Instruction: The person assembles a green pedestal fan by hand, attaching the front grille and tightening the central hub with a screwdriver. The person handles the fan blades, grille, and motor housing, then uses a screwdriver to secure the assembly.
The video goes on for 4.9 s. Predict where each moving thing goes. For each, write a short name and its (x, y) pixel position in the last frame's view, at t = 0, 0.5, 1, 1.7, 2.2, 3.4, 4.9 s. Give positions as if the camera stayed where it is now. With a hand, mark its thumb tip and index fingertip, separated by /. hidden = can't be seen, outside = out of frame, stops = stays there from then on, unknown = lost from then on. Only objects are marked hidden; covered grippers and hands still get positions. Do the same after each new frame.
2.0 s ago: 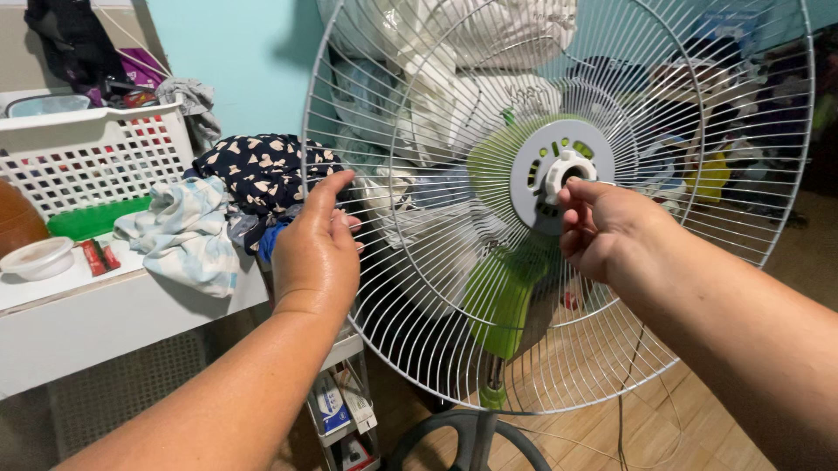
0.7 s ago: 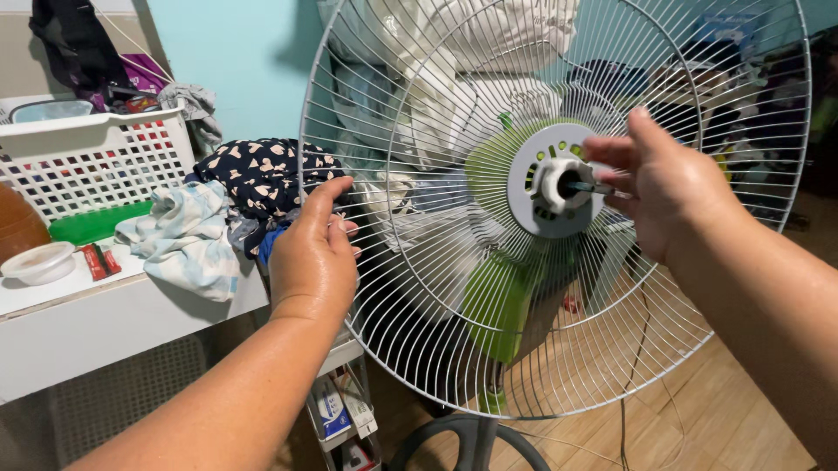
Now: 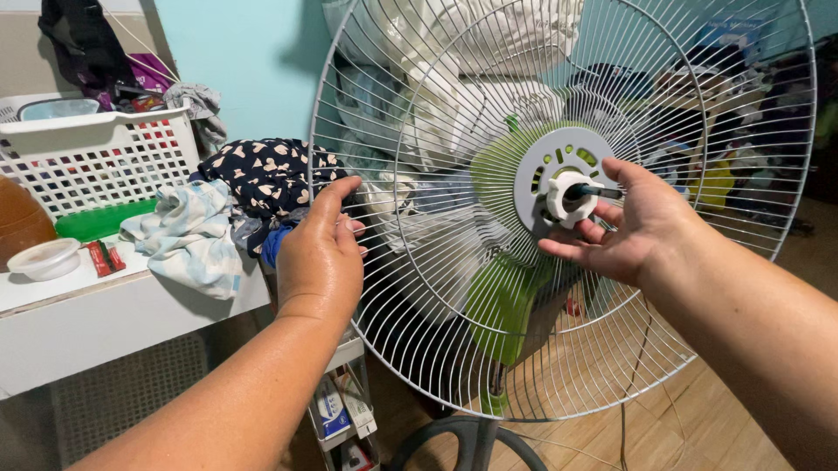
white plastic locking ring nut: (572, 196) (605, 198) (624, 175) (668, 306) hidden hidden hidden
rear wire fan grille with gray hub plate: (563, 178) (562, 179) (534, 193) stops
left hand: (344, 224)/(359, 181) (341, 224)/(355, 182) (354, 280)/(360, 232) (367, 387)/(355, 335) outside unknown
right hand: (614, 165)/(585, 197) (619, 171)/(605, 184) (639, 154)/(619, 167) (641, 258)/(622, 275) outside unknown

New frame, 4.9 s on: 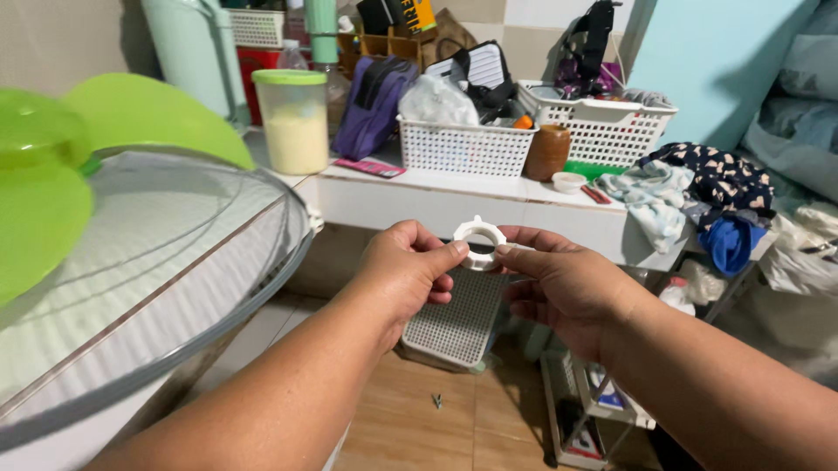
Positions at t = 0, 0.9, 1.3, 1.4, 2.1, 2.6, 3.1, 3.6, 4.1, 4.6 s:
white plastic locking ring nut: (479, 245) (495, 167) (493, 178) (490, 178) (436, 179) (450, 172) (450, 172) hidden hidden hidden
left hand: (466, 244)/(447, 253) (488, 176)/(481, 177) (487, 186)/(481, 187) (485, 185)/(479, 187) (432, 191)/(424, 190) (448, 187)/(429, 184) (633, 225)/(593, 219) outside outside outside
right hand: (503, 250)/(494, 242) (527, 184)/(528, 182) (517, 192)/(518, 199) (508, 193)/(512, 197) (505, 190)/(501, 198) (579, 218)/(568, 226) (813, 270)/(794, 276) outside outside outside

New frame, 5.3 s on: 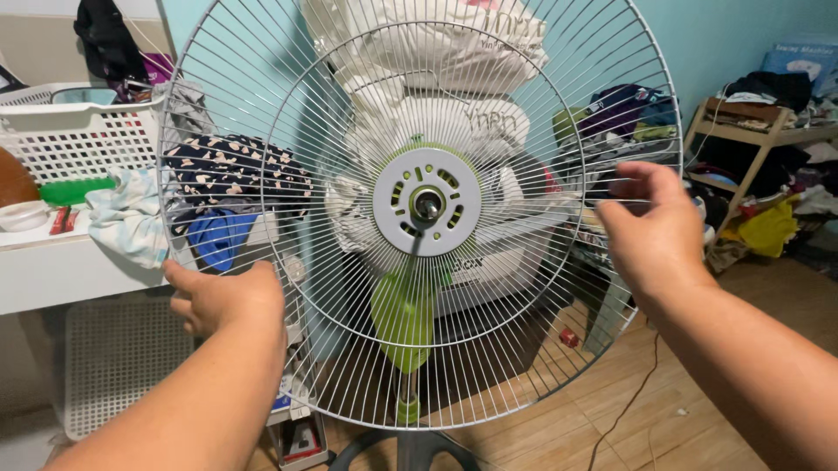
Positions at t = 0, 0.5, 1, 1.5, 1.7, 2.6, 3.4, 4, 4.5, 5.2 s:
rear wire fan grille with gray hub plate: (427, 203) (435, 208) (444, 203) (451, 195) (443, 211) (364, 257) (268, 424) outside outside (71, 457)
left hand: (267, 273)/(162, 268) (269, 272)/(167, 265) (246, 264)/(226, 262) (231, 234)/(216, 238) (220, 237)/(215, 239) (158, 315)/(168, 324) (230, 253)/(277, 252) (259, 188)/(314, 212) (192, 198)/(297, 220) (161, 224)/(166, 204)
right hand: (601, 205)/(618, 170) (642, 230)/(673, 187) (680, 229)/(657, 243) (712, 253)/(689, 263) (719, 269)/(689, 276) (685, 257)/(665, 275) (421, 240)/(434, 236) (382, 301)/(402, 290) (390, 327)/(407, 304) (318, 284)/(320, 290)

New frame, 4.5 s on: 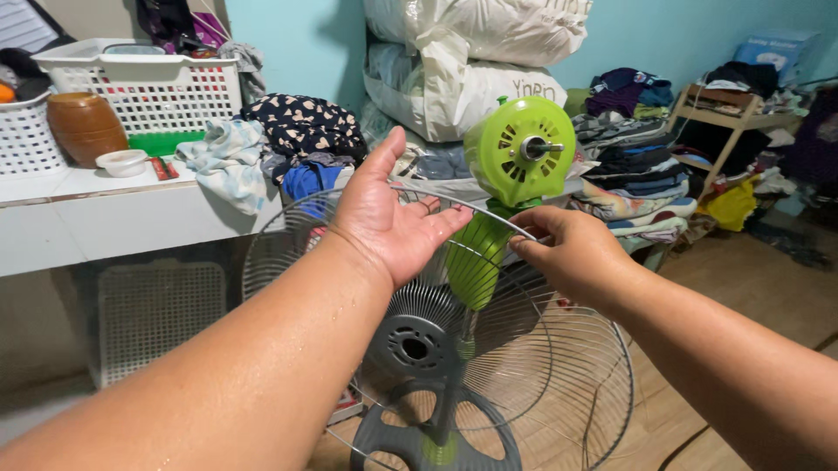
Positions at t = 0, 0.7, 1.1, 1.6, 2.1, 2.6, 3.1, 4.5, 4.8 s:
rear wire fan grille with gray hub plate: (419, 345) (309, 325) (229, 143) (175, 81) (145, 52) (138, 63) (141, 63) (158, 32) (158, 32)
left hand: (398, 128)/(426, 162) (377, 147)/(326, 143) (251, 158)/(236, 137) (260, 193)/(239, 152) (43, 76)/(34, 55) outside outside (318, 149)/(319, 147) (436, 195)/(435, 185)
right hand: (513, 245)/(517, 231) (445, 215)/(438, 223) (445, 147)/(425, 160) (389, 115)/(362, 130) (239, 69)/(228, 94) (189, 73)/(168, 79) (145, 35)/(166, 86) (432, 150)/(440, 172) (542, 200)/(536, 212)

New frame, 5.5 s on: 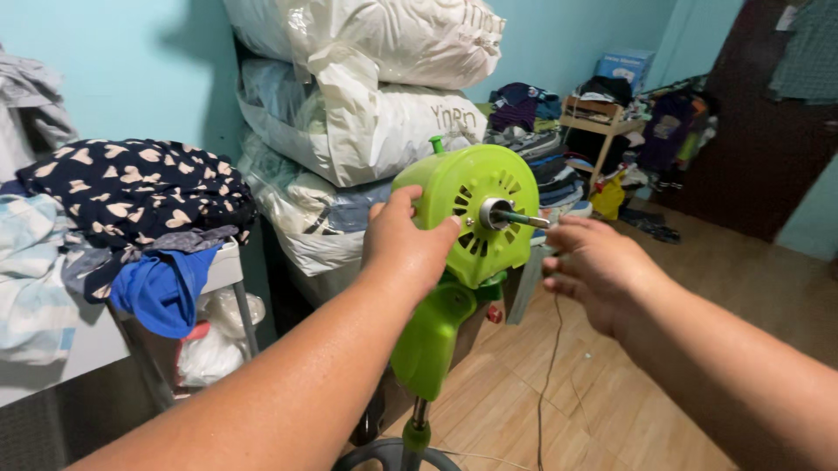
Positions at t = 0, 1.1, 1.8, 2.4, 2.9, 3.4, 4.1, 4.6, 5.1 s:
green pedestal fan body with motor housing: (443, 304) (432, 296) (428, 304) (427, 308) (433, 308) (434, 301) (443, 326) (417, 345) (394, 421)
left hand: (454, 224)/(415, 191) (475, 215)/(390, 186) (483, 236)/(405, 170) (410, 175)/(457, 197) (429, 188)/(376, 241) (433, 144)/(499, 167) (433, 177)/(497, 191) (406, 214)/(459, 223) (325, 329)/(423, 311)
right hand: (549, 228)/(549, 218) (521, 148)/(475, 173) (529, 155)/(473, 178) (530, 153)/(465, 180) (525, 165)/(458, 204) (567, 163)/(477, 187) (578, 191)/(490, 221) (577, 218)/(465, 244) (602, 347)/(441, 361)

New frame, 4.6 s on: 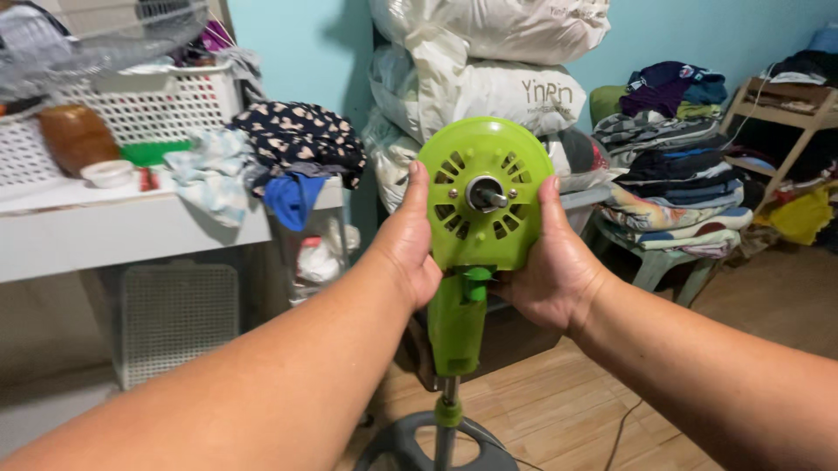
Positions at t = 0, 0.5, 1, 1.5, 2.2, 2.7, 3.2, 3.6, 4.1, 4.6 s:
green pedestal fan body with motor housing: (461, 294) (429, 341) (421, 337) (416, 300) (416, 300) hidden hidden hidden hidden hidden
left hand: (415, 160)/(475, 179) (327, 208)/(407, 224) (302, 237)/(360, 258) (100, 336)/(179, 340) unknown
right hand: (556, 176)/(474, 195) (493, 249)/(413, 260) (469, 254)/(424, 287) (284, 364)/(316, 373) unknown

